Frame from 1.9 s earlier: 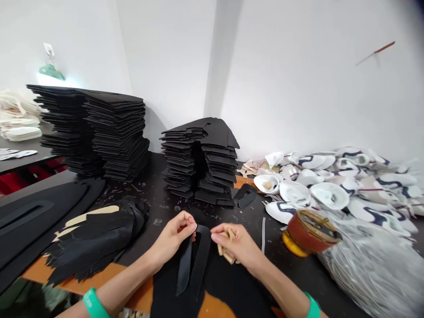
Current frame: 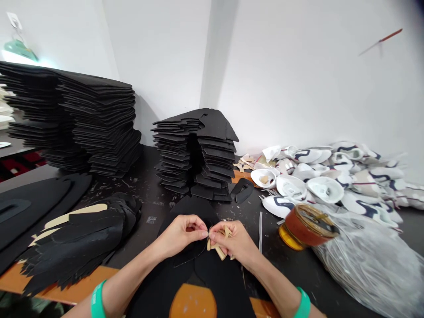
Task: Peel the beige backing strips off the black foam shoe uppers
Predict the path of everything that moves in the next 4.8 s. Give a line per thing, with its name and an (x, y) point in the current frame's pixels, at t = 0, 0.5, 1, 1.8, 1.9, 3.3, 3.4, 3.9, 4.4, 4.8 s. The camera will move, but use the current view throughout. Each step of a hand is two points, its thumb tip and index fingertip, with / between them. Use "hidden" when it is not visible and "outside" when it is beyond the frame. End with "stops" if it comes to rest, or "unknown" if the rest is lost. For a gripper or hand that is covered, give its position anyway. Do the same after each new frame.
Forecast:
black U-shaped adhesive piece: (199, 245) (200, 247) (199, 247) (201, 249) (201, 249) (203, 248) (203, 248) (203, 245) (210, 246) (208, 258)
bunch of beige backing strips: (220, 244) (219, 246) (218, 247) (218, 249) (218, 249) (219, 245) (219, 245) (221, 240) (225, 238) (232, 244)
left hand: (209, 234)/(205, 234) (207, 235)/(206, 240) (206, 234)/(207, 240) (205, 234)/(207, 242) (205, 234)/(208, 242) (205, 233)/(208, 240) (203, 233)/(205, 239) (202, 231)/(202, 235) (202, 243)/(205, 240) (217, 238)/(209, 241)
right hand: (209, 233)/(209, 237) (211, 239)/(208, 242) (209, 238)/(208, 244) (210, 240)/(208, 244) (210, 240)/(208, 243) (214, 240)/(211, 243) (215, 241)/(211, 243) (212, 223)/(215, 229) (218, 222)/(226, 232) (218, 235)/(228, 246)

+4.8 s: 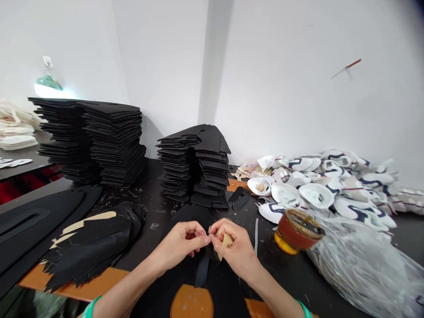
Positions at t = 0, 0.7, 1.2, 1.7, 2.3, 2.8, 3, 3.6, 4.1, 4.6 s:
black U-shaped adhesive piece: (204, 256) (196, 254) (188, 253) (179, 266) (191, 276) (193, 258) (194, 251) (195, 246) stops
bunch of beige backing strips: (225, 244) (228, 256) (205, 296) (219, 285) (233, 263) (212, 232) (207, 224) (205, 224) (204, 225) (209, 223)
left hand: (212, 238)/(206, 242) (186, 245)/(184, 254) (183, 246)/(180, 256) (158, 250)/(159, 242) (177, 267)/(173, 270) (182, 237)/(181, 241) (186, 227)/(183, 231) (187, 225)/(183, 228) (186, 225)/(184, 227) (189, 224)/(180, 225)
right hand: (213, 236)/(221, 246) (224, 226)/(230, 243) (200, 274)/(192, 270) (210, 269)/(204, 277) (217, 267)/(217, 271) (210, 240)/(209, 241) (205, 229)/(208, 232) (204, 229)/(207, 230) (204, 228)/(205, 229) (209, 228)/(208, 226)

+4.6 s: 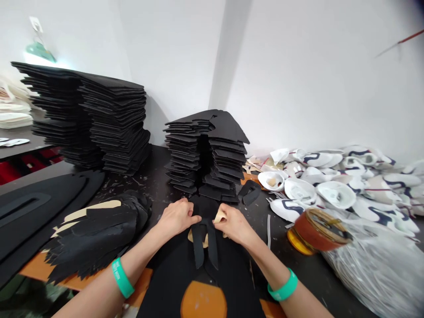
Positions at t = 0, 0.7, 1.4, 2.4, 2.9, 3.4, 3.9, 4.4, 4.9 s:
black U-shaped adhesive piece: (205, 238) (204, 240) (206, 240) (202, 247) (202, 248) (202, 250) (201, 250) (204, 249) (200, 254)
bunch of beige backing strips: (219, 217) (236, 277) (221, 265) (213, 284) (215, 296) (248, 310) (259, 224) (260, 251) (199, 223)
thin white strip: (269, 234) (269, 234) (269, 234) (269, 234) (269, 234) (269, 234) (251, 231) (253, 213) (253, 213)
left hand: (199, 217)/(189, 218) (201, 219)/(205, 219) (208, 226)/(212, 226) (212, 236)/(214, 232) (214, 247)/(214, 232) (215, 255)/(213, 232) (216, 255)/(214, 233) (197, 259)/(206, 238) (201, 202)/(201, 221)
right hand: (219, 223)/(218, 220) (227, 262)/(219, 267) (227, 254)/(218, 258) (219, 266)/(216, 277) (220, 277)/(216, 284) (256, 310)/outside (270, 224)/(262, 213) (253, 232)/(251, 240) (204, 232)/(195, 231)

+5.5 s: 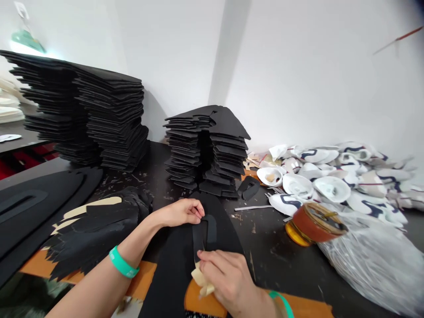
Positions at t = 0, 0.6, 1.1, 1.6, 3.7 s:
bunch of beige backing strips: (203, 280) (205, 278) (208, 287) (247, 311) (234, 141)
left hand: (203, 223)/(203, 217) (203, 232)/(206, 221) (204, 245)/(208, 225) (208, 277)/(213, 232) (113, 216)/(121, 202)
right hand: (207, 268)/(202, 271) (210, 263)/(205, 270) (213, 275)/(205, 281) outside (237, 140)/(235, 142)

